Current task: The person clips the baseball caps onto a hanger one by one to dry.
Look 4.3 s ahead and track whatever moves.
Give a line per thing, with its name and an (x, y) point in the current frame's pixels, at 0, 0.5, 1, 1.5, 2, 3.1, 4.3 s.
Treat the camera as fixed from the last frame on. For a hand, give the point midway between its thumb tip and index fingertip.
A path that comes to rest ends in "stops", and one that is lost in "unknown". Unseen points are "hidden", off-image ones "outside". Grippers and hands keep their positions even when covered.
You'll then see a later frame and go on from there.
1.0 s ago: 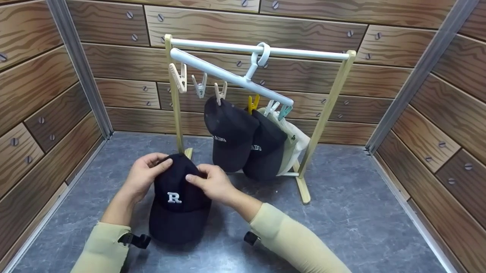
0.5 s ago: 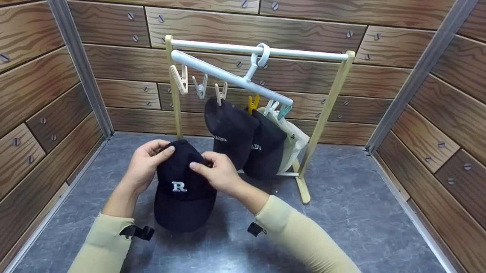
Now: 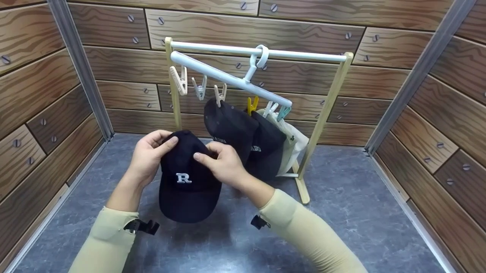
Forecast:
dark baseball cap with white R: (189, 177) (192, 168) (196, 161) (196, 156) (197, 151) (196, 147) (192, 150)
left hand: (187, 142) (189, 134) (192, 127) (192, 121) (192, 115) (191, 111) (185, 115)
right hand: (205, 159) (208, 151) (212, 145) (211, 138) (212, 132) (210, 106) (204, 94)

